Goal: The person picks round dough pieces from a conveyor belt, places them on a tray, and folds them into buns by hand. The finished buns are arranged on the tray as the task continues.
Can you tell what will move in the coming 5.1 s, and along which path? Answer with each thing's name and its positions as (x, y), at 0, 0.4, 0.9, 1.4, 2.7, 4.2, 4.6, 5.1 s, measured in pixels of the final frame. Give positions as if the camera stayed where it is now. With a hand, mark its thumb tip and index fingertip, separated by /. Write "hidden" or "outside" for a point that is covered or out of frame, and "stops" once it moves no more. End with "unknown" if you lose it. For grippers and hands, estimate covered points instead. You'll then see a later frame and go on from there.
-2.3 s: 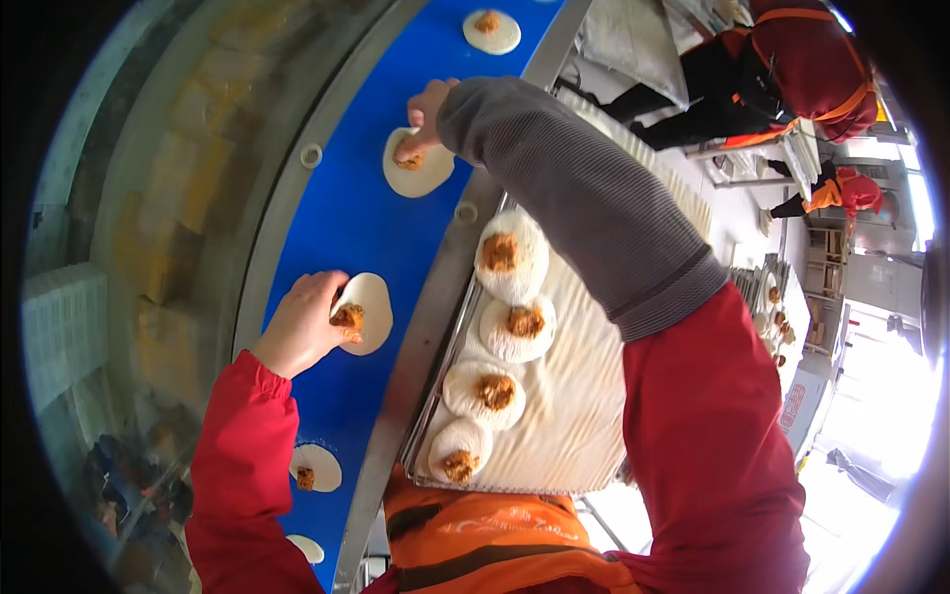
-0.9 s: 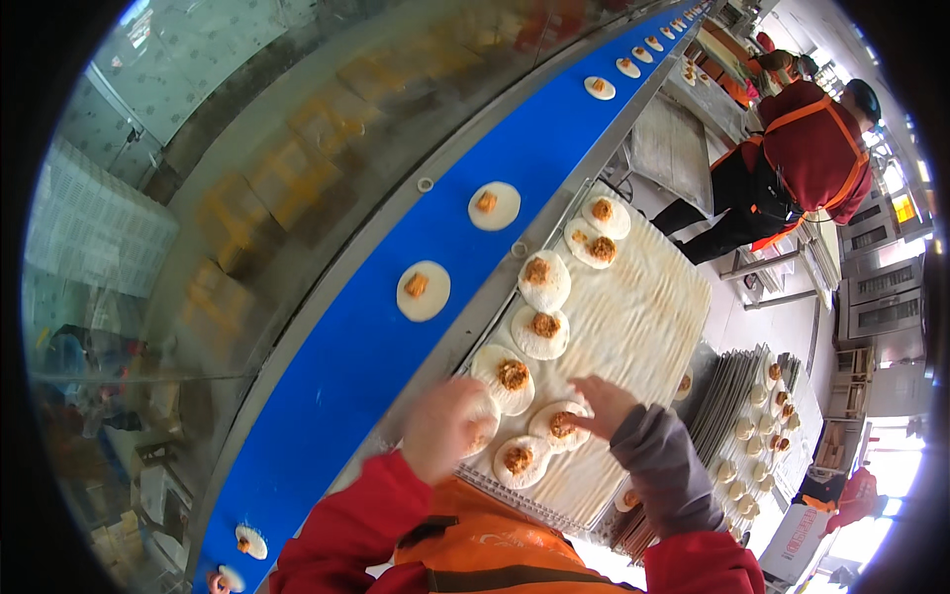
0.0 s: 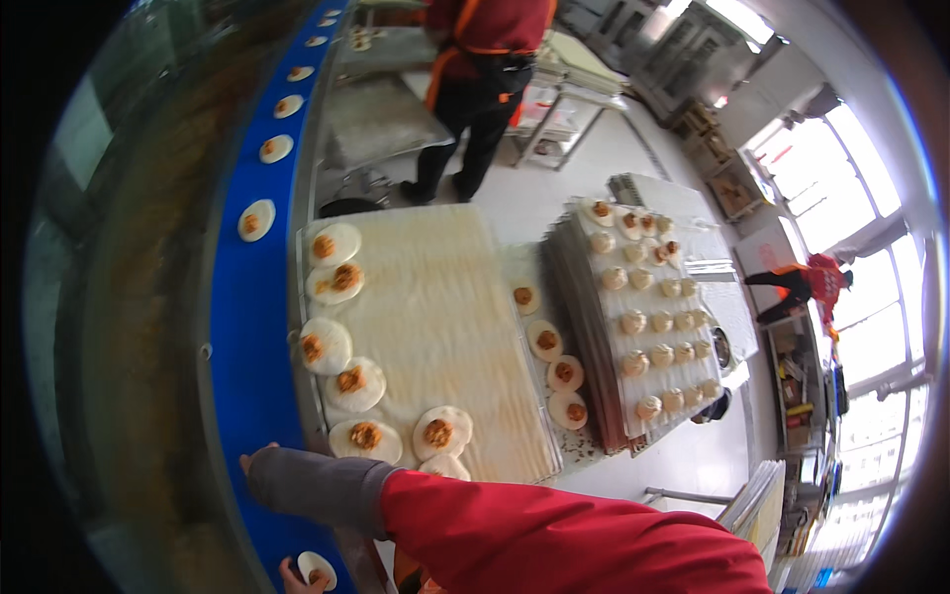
dough round with filling: (316, 572) outside (362, 471) (399, 323) (380, 328) stops
dough round with filling: (249, 442) (297, 570) (413, 390) stops
dough round with filling: (257, 220) (257, 220) (257, 220) (257, 220) (310, 541) (397, 285) stops
dough round with filling: (276, 148) (276, 148) (276, 148) (276, 148) (255, 454) (375, 243) hidden hidden
dough round with filling: (300, 73) (300, 73) (300, 73) (300, 73) (300, 73) (300, 73) (254, 474) (299, 549)
dough round with filling: (316, 42) (316, 42) (316, 42) (316, 42) (316, 42) (316, 42) (214, 344) (263, 397)
left hand: (318, 571)/(301, 562) outside (350, 475)/(349, 450) (413, 328)/(394, 311) (318, 544)/(296, 529) (264, 356)/(244, 345) (286, 462)/(260, 455) (307, 525)/(292, 530)
right hand: (283, 498)/(267, 483) (315, 583)/(294, 567) (409, 392)/(404, 374) (461, 344)/(450, 326) (270, 466)/(258, 442) (377, 263)/(366, 253) (269, 307)/(257, 287) (285, 336)/(277, 318)

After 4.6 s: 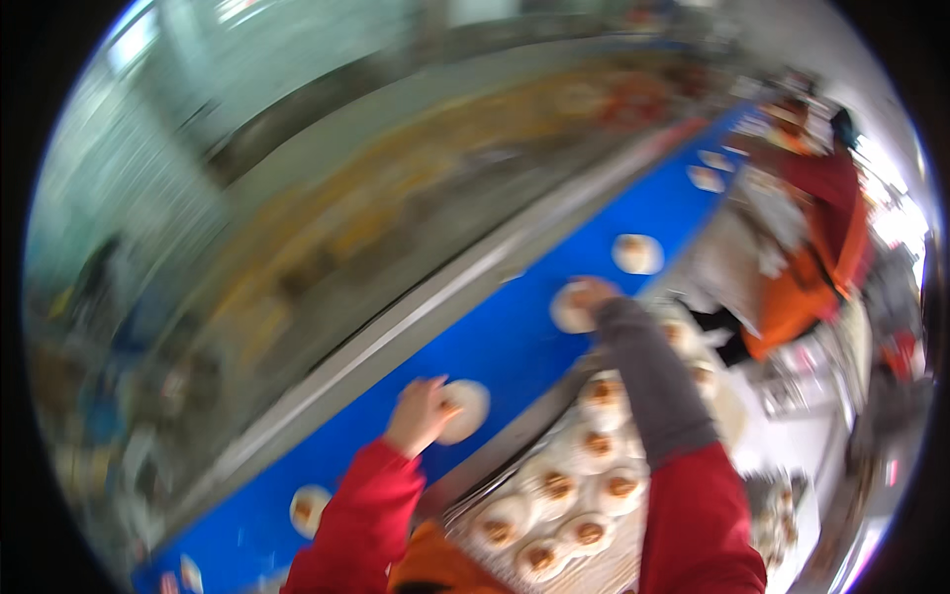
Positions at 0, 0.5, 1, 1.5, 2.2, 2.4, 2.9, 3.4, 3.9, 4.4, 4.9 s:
dough round with filling: (460, 410) (344, 493) (315, 524) (418, 581) outside outside outside (601, 592) stops
dough round with filling: (574, 307) (549, 340) (432, 455) (632, 563) (572, 587) (573, 582) stops
dough round with filling: hidden hidden hidden (705, 321) (705, 321) (705, 321) (705, 321) (705, 321) (705, 321) (330, 501) (326, 569)
dough round with filling: hidden hidden hidden hidden hidden (734, 288) (734, 288) (734, 288) (734, 288) (488, 384) (562, 506)
left hand: (458, 409)/(445, 379) (400, 453)/(381, 439) (345, 508)/(333, 491) (380, 561)/(390, 542) (533, 585)/(537, 561) (541, 593)/(544, 569) outside/(575, 593) outside/(581, 593) (379, 456)/(363, 431) (351, 496)/(334, 481) (291, 541)/(288, 515)
right hand: (571, 301)/(575, 277) (552, 331)/(560, 311) (446, 440)/(457, 421) (620, 556)/(598, 527) (548, 586)/(557, 569) (557, 580)/(565, 564) outside/(591, 583) (630, 584)/(639, 568) (557, 399)/(552, 381) (491, 381)/(504, 357) (574, 507)/(563, 475)

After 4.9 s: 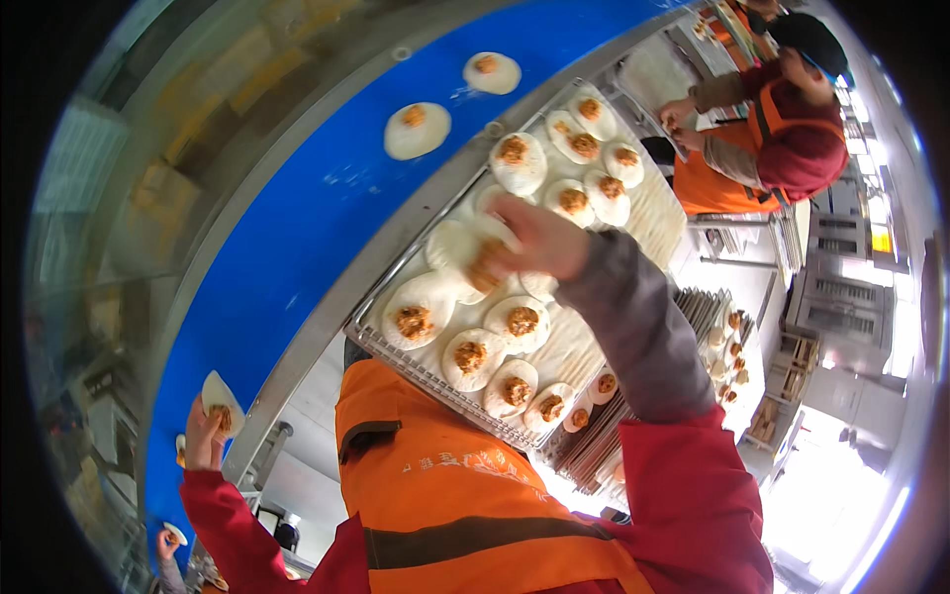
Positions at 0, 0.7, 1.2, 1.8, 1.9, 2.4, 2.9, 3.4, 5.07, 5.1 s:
dough round with filling: (221, 405) (582, 343) (565, 340) stops
dough round with filling: (472, 255) (604, 374) (592, 361) stops
dough round with filling: (491, 73) (491, 73) (491, 73) (252, 330) (241, 346) (321, 381) (600, 278) (590, 271) (591, 261) (591, 261)
dough round with filling: hidden hidden hidden hidden hidden (714, 35) (714, 35) (714, 35) (376, 148) (371, 154)
left hand: (217, 413)/(211, 385) (576, 345)/(565, 320) (524, 373)/(527, 335) (250, 325)/(241, 325) (244, 351)/(223, 345) (292, 382)/(295, 344) (610, 274)/(601, 255) (594, 260)/(596, 247) (332, 177)/(336, 142) (326, 182)/(329, 148)
right hand: (492, 269)/(474, 236) (592, 371)/(589, 353) (593, 351)/(595, 329) (551, 276)/(542, 254) (543, 285)/(532, 259) (609, 320)/(606, 298) (598, 273)/(587, 264) (580, 284)/(578, 282) (614, 339)/(610, 329) (613, 343)/(609, 333)

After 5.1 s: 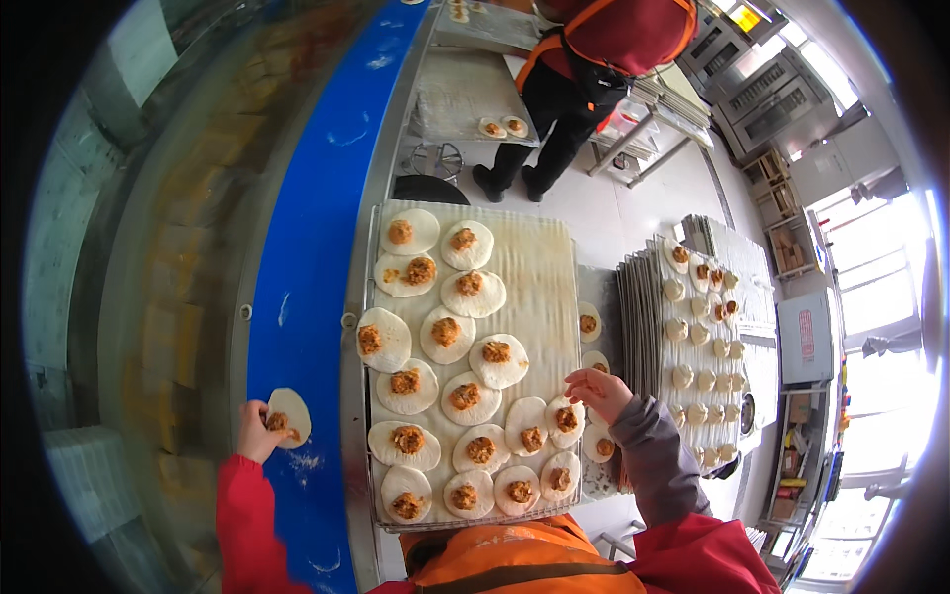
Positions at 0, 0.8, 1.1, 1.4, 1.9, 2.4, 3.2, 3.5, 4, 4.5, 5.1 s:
dough round with filling: (288, 417) (303, 545) (340, 549) (553, 399) (553, 384) (542, 383) stops
dough round with filling: hidden (569, 62) (569, 62) (569, 62) (569, 62) (569, 62) (569, 62) (277, 231) (254, 313) (284, 392) (371, 397)
dough round with filling: hidden (520, 23) (520, 23) (520, 23) (520, 23) (520, 23) (520, 23) (520, 23) (295, 209) (284, 305) (528, 312)
left hand: (284, 431)/(265, 407) (307, 559)/(286, 542) (326, 552)/(312, 526) (526, 402)/(523, 365) (530, 386)/(530, 354) (316, 311)/(312, 295) (320, 234)/(299, 228) (331, 249)/(298, 229) (318, 334)/(290, 310) (316, 434)/(295, 412) (309, 436)/(307, 398)
right hand: (574, 391)/(567, 383) (621, 401)/(614, 393) (631, 419)/(624, 410) (629, 450)/(625, 440) (622, 488)/(615, 479) (615, 405)/(608, 394) (437, 270)/(430, 262) (379, 197)/(380, 191) (335, 223)/(328, 218) (300, 322)/(308, 299) (519, 306)/(507, 296)

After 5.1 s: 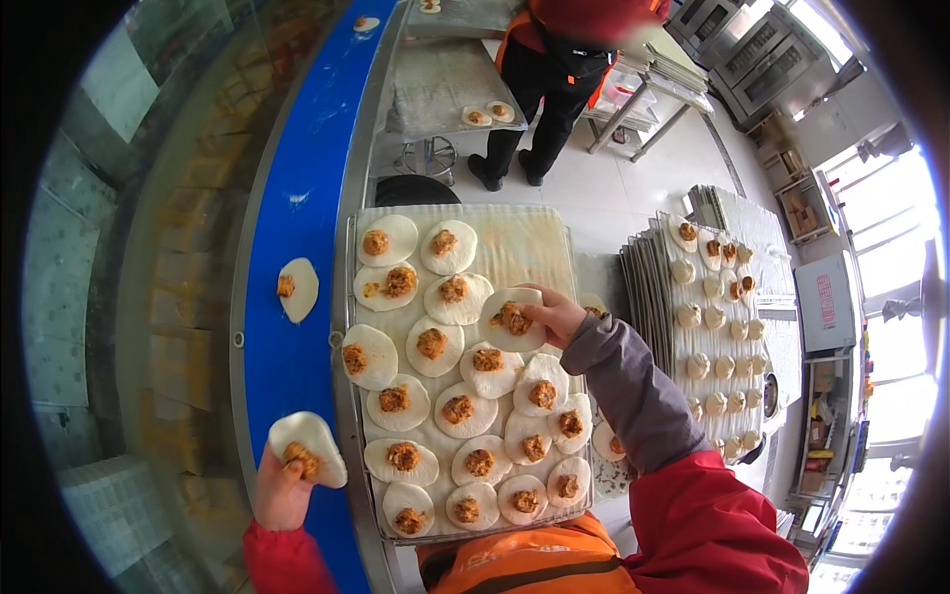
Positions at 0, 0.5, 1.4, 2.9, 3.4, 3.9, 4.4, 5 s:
dough round with filling: (307, 450) (536, 343) (556, 324) stops
dough round with filling: (297, 290) (297, 290) (327, 519) hidden (353, 555) (365, 514) (498, 372) (542, 235)
dough round with filling: (365, 24) (365, 24) (365, 24) (306, 302) (329, 346) (501, 266) stops
left hand: (296, 465)/(296, 424) (529, 351)/(524, 318) (312, 525)/(303, 519) (343, 570)/(333, 567) (348, 558)/(341, 552) (357, 517)/(355, 492) (486, 362)/(494, 341) (549, 240)/(534, 224)
right hand: (507, 309)/(495, 298) (548, 325)/(532, 310) (493, 275)/(474, 254) (303, 301)/(300, 272) (335, 351)/(326, 322) (497, 267)/(501, 252) (502, 288)/(507, 252) (543, 246)/(537, 230)

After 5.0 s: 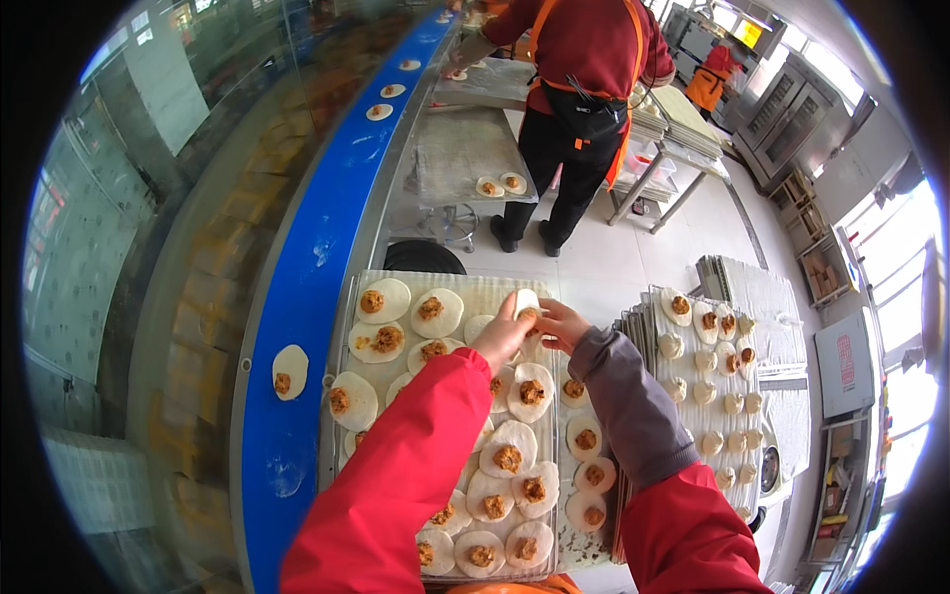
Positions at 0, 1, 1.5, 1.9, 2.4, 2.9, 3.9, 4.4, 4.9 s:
dough round with filling: (525, 309) (534, 338) (534, 338) (534, 338) (534, 338) (534, 338) (534, 338) hidden hidden
dough round with filling: (378, 111) (378, 111) (378, 111) (251, 282) (227, 343) (226, 408) (333, 371) (392, 372) (377, 378)
dough round with filling: (392, 91) (392, 91) (392, 91) (392, 91) (271, 288) (234, 350) (472, 296) stops
left hand: (530, 313)/(521, 298) (285, 400)/(283, 384) (331, 252)/(315, 250) (324, 288)/(306, 283) (309, 363)/(292, 352) (300, 449)/(288, 429) (339, 409)/(347, 382) (375, 406)/(380, 382) (384, 400)/(390, 378)
right hand: (527, 319)/(527, 303) (538, 291)/(534, 275) (533, 351)/(522, 341) (380, 255)/(382, 250) (318, 286)/(323, 262) (291, 373)/(294, 349) (486, 306)/(500, 282) (469, 294)/(488, 274) (481, 305)/(487, 286)

